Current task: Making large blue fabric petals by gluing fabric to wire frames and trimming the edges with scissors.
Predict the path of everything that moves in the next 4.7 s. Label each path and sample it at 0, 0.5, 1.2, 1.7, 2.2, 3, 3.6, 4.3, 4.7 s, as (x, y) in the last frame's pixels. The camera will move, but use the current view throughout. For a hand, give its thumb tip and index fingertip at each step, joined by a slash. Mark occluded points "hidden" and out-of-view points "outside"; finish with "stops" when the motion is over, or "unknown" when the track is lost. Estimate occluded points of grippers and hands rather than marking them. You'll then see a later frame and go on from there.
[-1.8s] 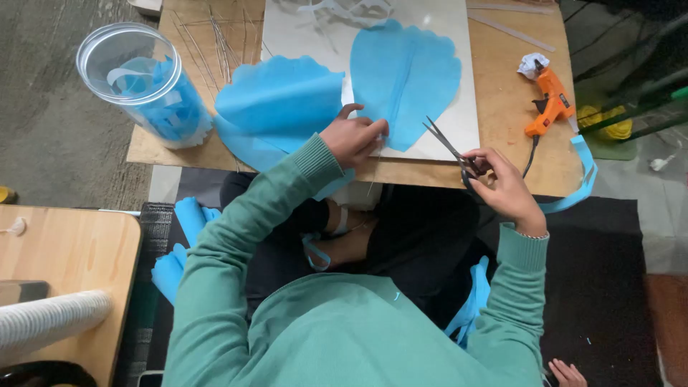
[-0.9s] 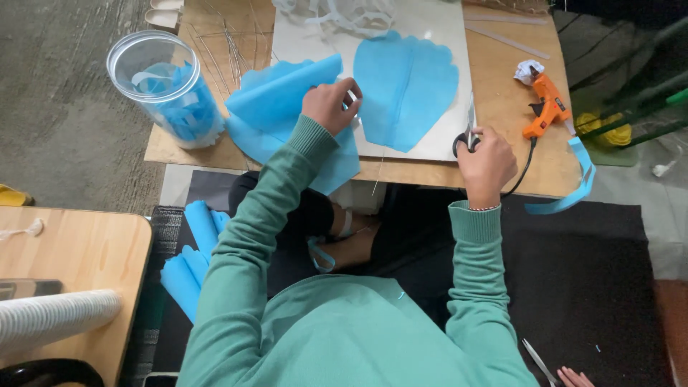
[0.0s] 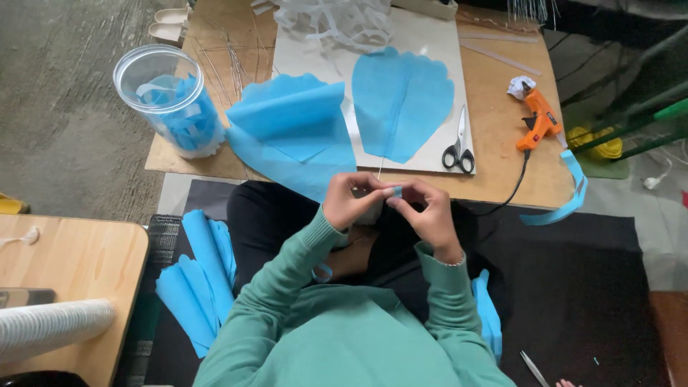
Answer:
small blue fabric scrap: (397, 192) (450, 192) (413, 183) stops
left hand: (392, 193)/(390, 188) (326, 215)/(324, 230) (267, 184)/(266, 178) (299, 155)/(295, 148) (286, 143)/(287, 136) (256, 181)/(251, 181) (242, 189)/(231, 186) (245, 188)/(247, 188) (242, 180)/(243, 180)
right hand: (386, 199)/(389, 186) (447, 190)/(447, 186) (413, 181)/(412, 176) (404, 164)/(403, 155) (381, 161)/(378, 148) (308, 207)/(292, 183) (307, 190)/(296, 166) stops

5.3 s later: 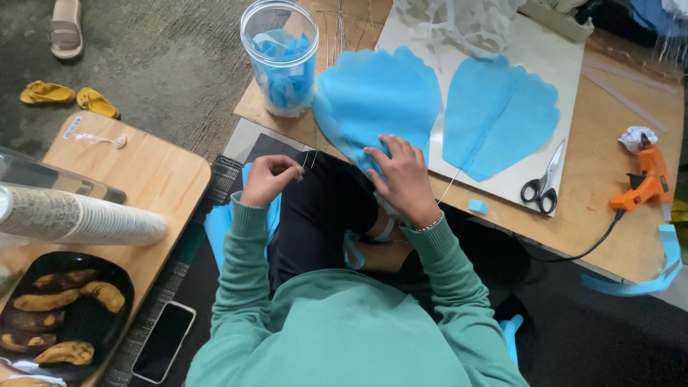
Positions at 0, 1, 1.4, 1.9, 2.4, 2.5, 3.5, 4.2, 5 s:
long thin metal wire: (308, 148) (285, 231) (363, 215) (504, 138) (503, 169) (504, 170) (480, 197) (469, 186) (468, 173)
left hand: (301, 171)/(305, 171) (219, 298)/(215, 306) (348, 242)/(346, 247) (440, 203)/(446, 196) (445, 232)/(446, 226) (444, 235)/(445, 229) (398, 247)/(398, 246) (395, 224)/(398, 223) (398, 233)/(400, 229)
right hand: (371, 172)/(367, 151) (368, 169)/(369, 149) (374, 212)/(363, 178) (460, 173)/(458, 163) (542, 130)/(537, 124) (559, 121)/(553, 116) (557, 154)/(568, 147) (541, 135)/(546, 134) (521, 134)/(523, 125)

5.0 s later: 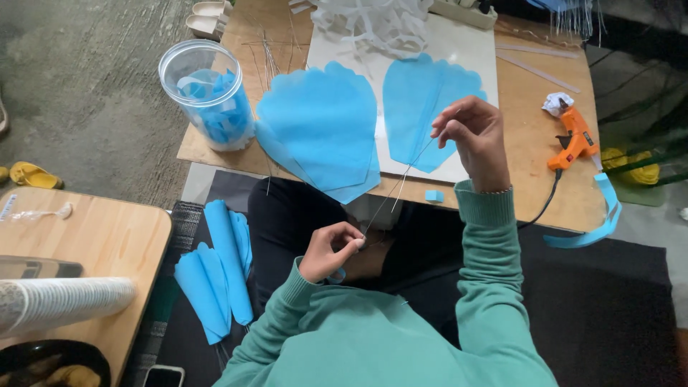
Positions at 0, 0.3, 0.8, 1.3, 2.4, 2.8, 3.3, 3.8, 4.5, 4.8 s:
long thin metal wire: (410, 168) (405, 162) (395, 163) (398, 167) (420, 158) (415, 140) (425, 142) (421, 145) (415, 150) (419, 143)
left hand: (361, 240)/(362, 235) (362, 237)/(363, 233) (355, 230)/(353, 234) (360, 232)/(356, 239) (379, 232)/(376, 232) (374, 221)/(372, 220) (385, 219)/(386, 212) (389, 222)/(388, 225) (390, 225)/(390, 218) (397, 233)/(397, 225)
right hand: (444, 123)/(445, 114) (440, 109)/(441, 107) (434, 109)/(434, 106) (436, 100)/(437, 102) (468, 86)/(472, 90) (428, 111)/(424, 106) (437, 108)/(437, 96) (452, 77)/(447, 82) (410, 147)/(406, 133) (407, 156)/(404, 148)

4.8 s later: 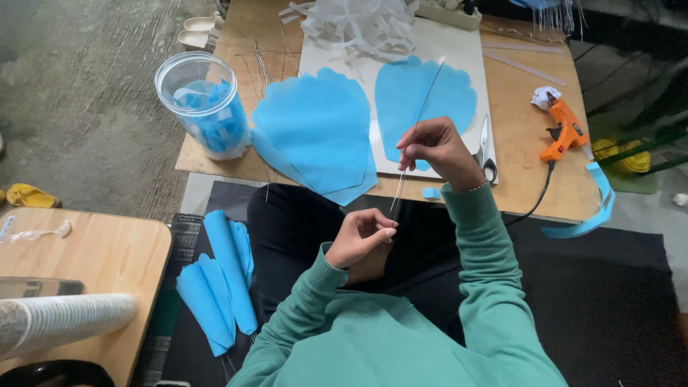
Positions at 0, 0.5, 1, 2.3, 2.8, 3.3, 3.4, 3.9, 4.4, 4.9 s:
long thin metal wire: (413, 140) (424, 146) (434, 150) (421, 133) (414, 135) (415, 146) (411, 151) (409, 151) (413, 136) (419, 163)
left hand: (396, 230)/(395, 223) (399, 235)/(400, 227) (405, 239)/(403, 239) (409, 157)/(412, 149) (409, 159)/(414, 147) (406, 165)/(401, 169) (402, 163)/(398, 162) (403, 147)/(409, 132) (428, 135)/(428, 125) (429, 177)/(432, 162)
right hand: (401, 153)/(398, 146) (423, 134)/(417, 128) (448, 99)/(438, 104) (508, 374)/(501, 360) unknown

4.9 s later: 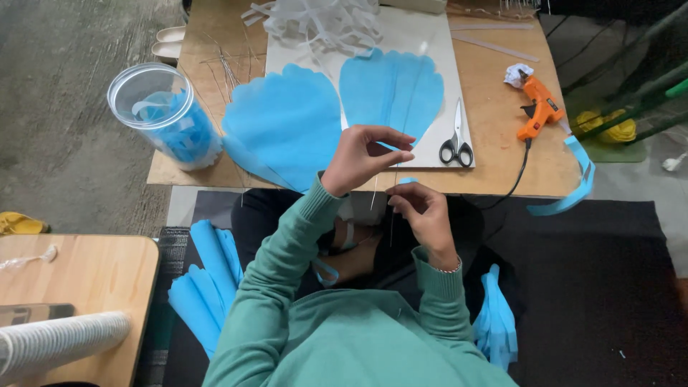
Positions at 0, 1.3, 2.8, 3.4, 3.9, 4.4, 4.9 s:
long thin metal wire: (401, 145) (407, 152) (398, 162) (399, 162) (409, 159) (413, 164) (402, 147)
left hand: (411, 158)/(413, 142) (416, 161)/(413, 155) (404, 139)/(403, 132) (402, 126)/(404, 118) (418, 131)/(417, 122) (423, 140)/(424, 131) (411, 127)/(411, 117)
right hand: (389, 196)/(389, 190) (399, 221)/(401, 219) (390, 223)/(390, 221) (392, 223)/(392, 221) (394, 210)/(393, 204) (400, 206)/(395, 206) (390, 204)/(386, 197)

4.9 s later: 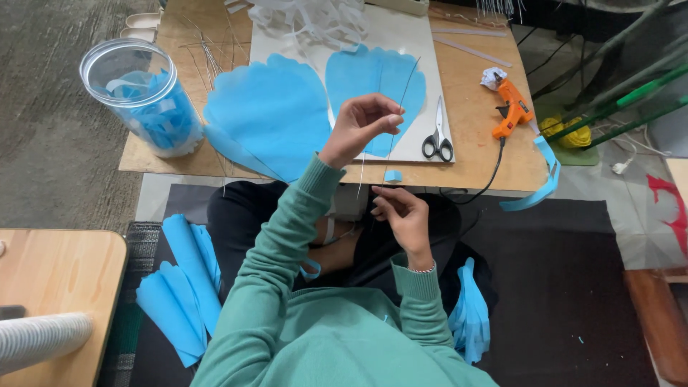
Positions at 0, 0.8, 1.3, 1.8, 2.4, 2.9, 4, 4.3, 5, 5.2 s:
left hand: (403, 119)/(403, 110) (400, 78)/(399, 71) (378, 106)/(383, 93) (386, 119)/(387, 104) (391, 123)/(389, 103) (391, 124)/(390, 102) (391, 125)/(395, 99) (390, 127)/(392, 105) (390, 154)/(392, 106) (390, 155)/(391, 106)
right hand: (379, 197)/(375, 190) (376, 212)/(373, 205) (380, 206)/(376, 199) (378, 203)/(374, 196) (383, 197)/(379, 190) (383, 198)/(379, 191) (388, 199)/(386, 188) (383, 200)/(383, 188) (377, 198)/(376, 193) (373, 197)/(373, 192)

